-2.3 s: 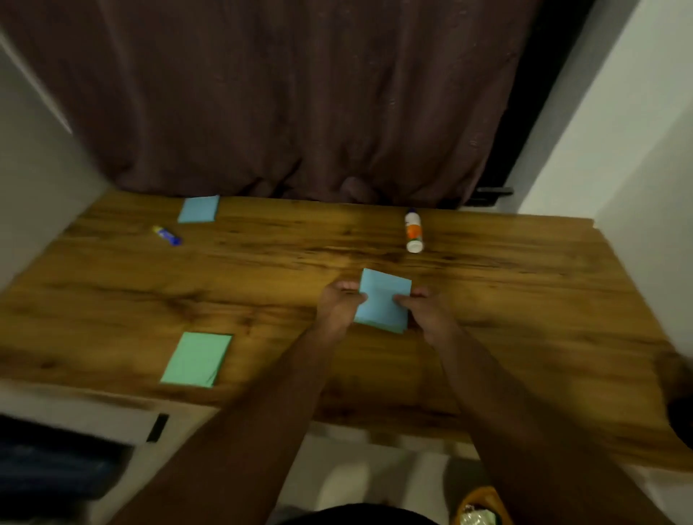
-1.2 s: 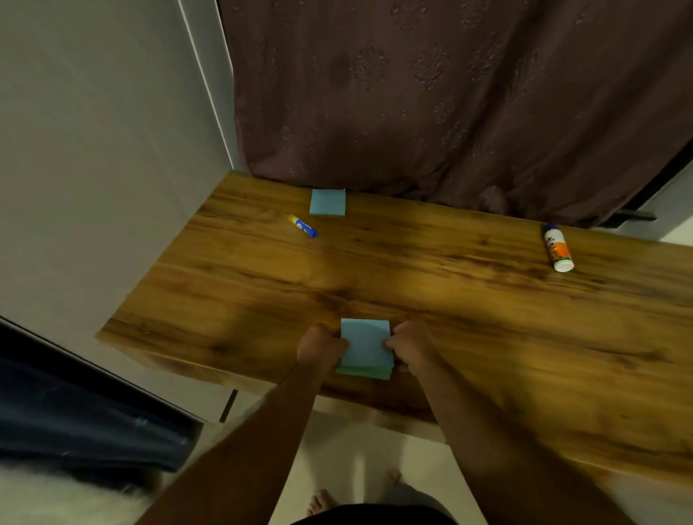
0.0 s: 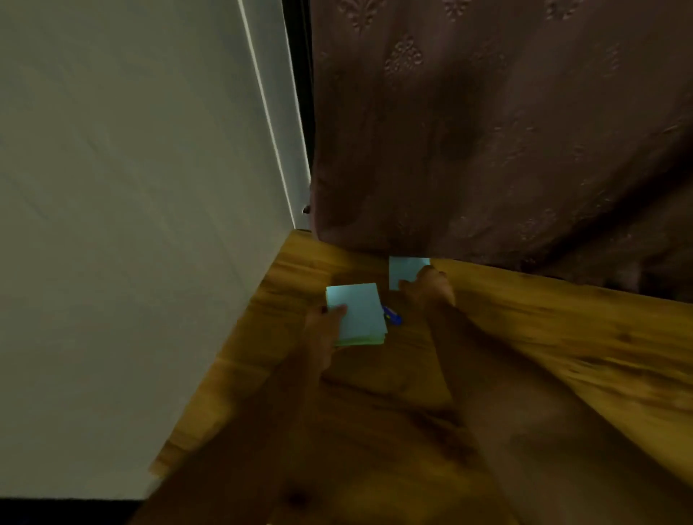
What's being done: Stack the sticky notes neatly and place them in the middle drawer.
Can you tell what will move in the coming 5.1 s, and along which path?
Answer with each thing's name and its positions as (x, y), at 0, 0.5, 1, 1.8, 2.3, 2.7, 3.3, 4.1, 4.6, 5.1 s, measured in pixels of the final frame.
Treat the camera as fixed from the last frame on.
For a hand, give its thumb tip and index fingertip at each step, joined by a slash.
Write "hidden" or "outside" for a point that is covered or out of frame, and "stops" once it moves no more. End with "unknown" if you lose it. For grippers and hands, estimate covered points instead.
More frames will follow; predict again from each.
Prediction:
stack of blue and green sticky notes: (356, 313) (352, 306) (408, 330) (486, 400) (482, 432) (423, 490) outside outside outside outside
blue sticky note pad: (407, 272) (410, 277) (445, 295) (476, 374) (471, 403) (423, 455) hidden hidden hidden hidden
left hand: (346, 306)/(335, 307) (340, 298)/(333, 301) (398, 322)/(389, 324) (472, 379)/(464, 384) (471, 422)/(453, 407) (414, 487)/(403, 461) outside/(378, 489) (382, 522)/(375, 494) outside outside/(497, 521)
right hand: (400, 280)/(424, 275) (378, 285)/(423, 270) (439, 286)/(454, 295) (520, 378)/(529, 376) (497, 431)/(497, 422) (427, 492)/(440, 476) outside/(447, 520) outside outside outside

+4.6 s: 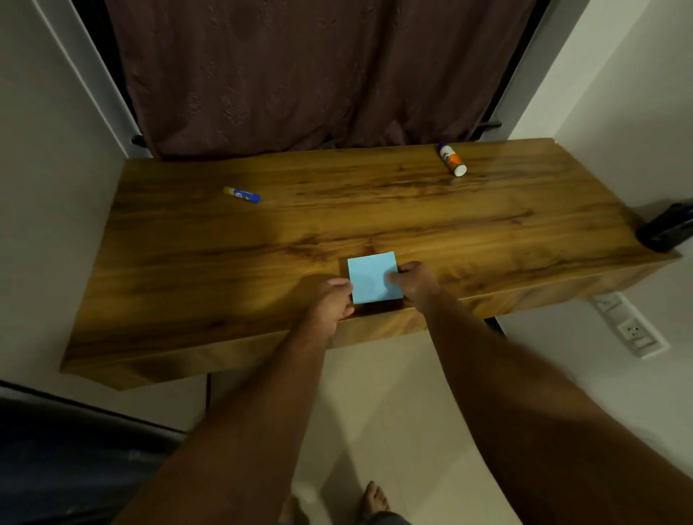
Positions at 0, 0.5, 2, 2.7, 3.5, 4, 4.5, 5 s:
wooden desk drawer: (271, 349) (271, 349) (271, 349) (305, 361) (303, 390) (297, 398) stops
left hand: (349, 286)/(351, 282) (365, 285)/(355, 271) (245, 344)/(272, 350) (305, 358)/(304, 358) (337, 437)/(330, 427) (360, 409)/(359, 402) (368, 266)/(363, 269) (367, 265)/(361, 271)
right hand: (385, 274)/(392, 273) (409, 267)/(404, 270) (362, 331)/(331, 336) (353, 352)/(355, 354) (371, 418)/(357, 410) (378, 413)/(374, 404) (410, 267)/(414, 267) (397, 271)/(402, 267)

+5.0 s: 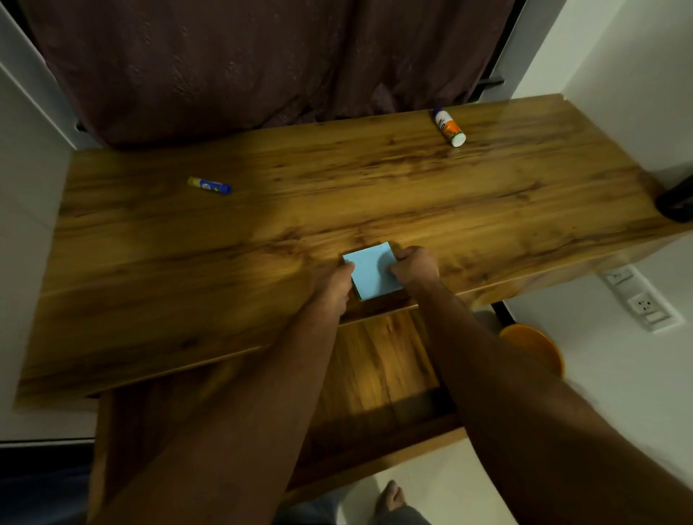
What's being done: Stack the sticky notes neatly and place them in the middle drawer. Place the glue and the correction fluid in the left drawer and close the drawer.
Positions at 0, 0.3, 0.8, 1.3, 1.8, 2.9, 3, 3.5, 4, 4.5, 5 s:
stack of blue and green sticky notes: (372, 271) (377, 280) (408, 339) (408, 390) (421, 388) stops
white and orange glue bottle: (448, 128) (448, 128) (448, 128) (448, 128) (448, 128) (448, 128) (448, 128) (448, 128) (448, 128) (447, 122) (352, 177)
left hand: (354, 264)/(349, 269) (366, 278)/(358, 277) (394, 343)/(386, 336) (396, 390)/(386, 384) (407, 388)/(389, 380) (363, 279)/(356, 286) (353, 269)/(347, 274) (398, 221)/(394, 231) (440, 178)/(441, 181) (425, 170)/(427, 173) (358, 170)/(366, 180)
right hand: (390, 267)/(395, 261) (391, 280)/(397, 269) (422, 325)/(425, 322) (443, 353)/(441, 350) (446, 356)/(444, 358) (383, 285)/(385, 291) (376, 278)/(378, 284) (418, 217)/(416, 221) (464, 135)/(470, 137) (448, 132)/(457, 138) (366, 196)/(369, 194)

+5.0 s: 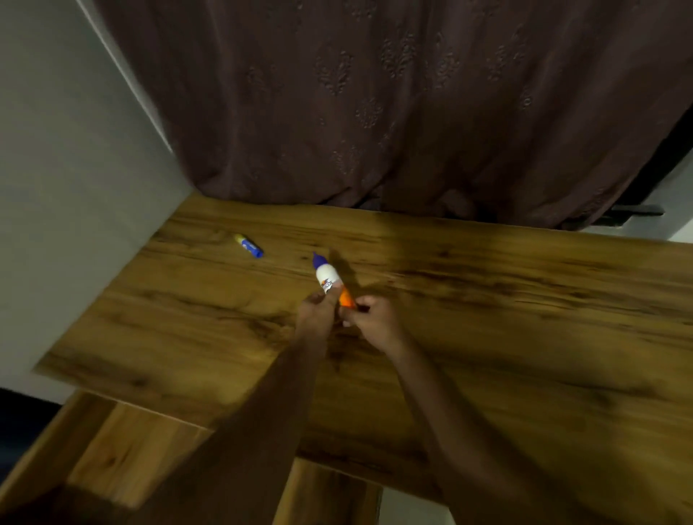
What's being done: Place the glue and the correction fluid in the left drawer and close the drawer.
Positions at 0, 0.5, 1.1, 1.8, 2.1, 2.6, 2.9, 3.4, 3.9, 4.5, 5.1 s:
white and orange glue bottle: (335, 287) (211, 288) (167, 298) (264, 431) (263, 522) (284, 501) (303, 482) (313, 488) (312, 485) stops
small blue and yellow stick: (249, 246) (249, 246) (237, 256) (311, 390) (333, 490) (334, 497) (334, 480) (348, 485) stops
left hand: (339, 284)/(344, 297) (215, 283)/(216, 291) (172, 295)/(170, 297) (268, 444)/(269, 428) outside/(266, 521) (290, 512)/(288, 499) (311, 472)/(305, 465) (324, 484)/(312, 470) (322, 486)/(308, 469) (289, 505)/(289, 505) outside
right hand: (340, 313)/(343, 312) (250, 260)/(258, 257) (234, 265)/(245, 263) (301, 424)/(306, 423) outside outside (313, 514)/(321, 518) (320, 518)/(322, 523) outside outside outside

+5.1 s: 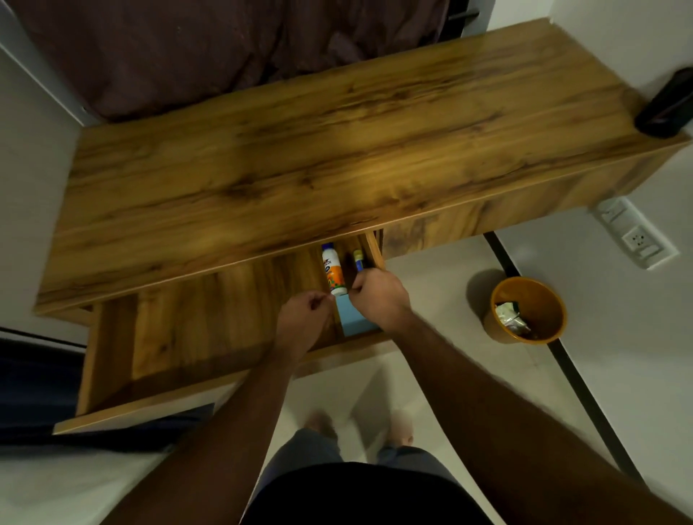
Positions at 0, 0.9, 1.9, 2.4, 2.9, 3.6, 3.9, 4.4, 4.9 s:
small round lavender container: hidden (420, 506) (420, 506) (420, 506) (420, 506) (420, 506) (418, 504) (384, 498) (421, 473)
left hand: (332, 294)/(335, 304) (334, 395)/(337, 401) (402, 523)/outside outside outside outside (365, 513)/(366, 509) (354, 510)/(354, 499) (380, 507)/(376, 489)
right hand: (350, 288)/(351, 285) (342, 419)/(345, 418) outside outside outside (415, 517)/(421, 497) (417, 507)/(418, 496) (380, 509)/(378, 493) (414, 493)/(407, 469)

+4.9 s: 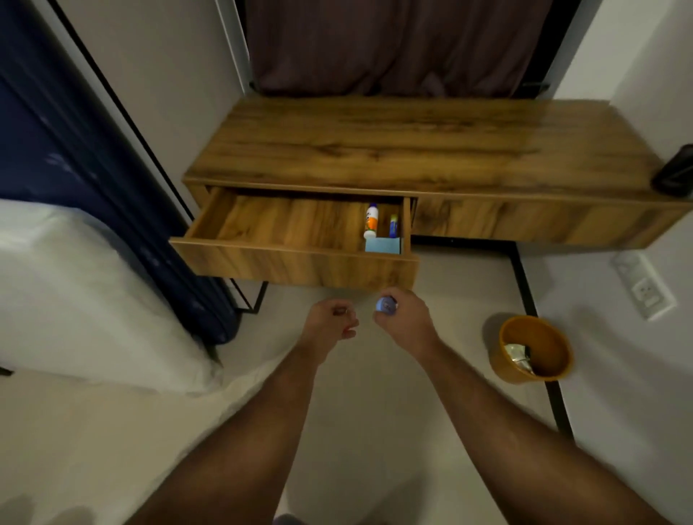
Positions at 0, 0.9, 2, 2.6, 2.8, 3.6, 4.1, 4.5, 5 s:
small round lavender container: (387, 306) (357, 222) (348, 247) stops
small red object: hidden (293, 218) (313, 228) (317, 241) (321, 246) stops
left hand: (352, 317)/(353, 308) (304, 215)/(307, 207) (320, 229)/(322, 226) (327, 243)/(325, 239) (329, 245)/(330, 244) (317, 238)/(320, 239) (316, 213)/(318, 219) (300, 234)/(302, 241) (286, 243)/(288, 253)
right hand: (377, 316)/(378, 304) (346, 228)/(355, 215) (346, 241)/(354, 238) (356, 232)/(369, 228) (355, 232)/(368, 228) (338, 236)/(351, 232) (337, 226)/(345, 225) (328, 235)/(333, 241) (339, 245)/(338, 261)

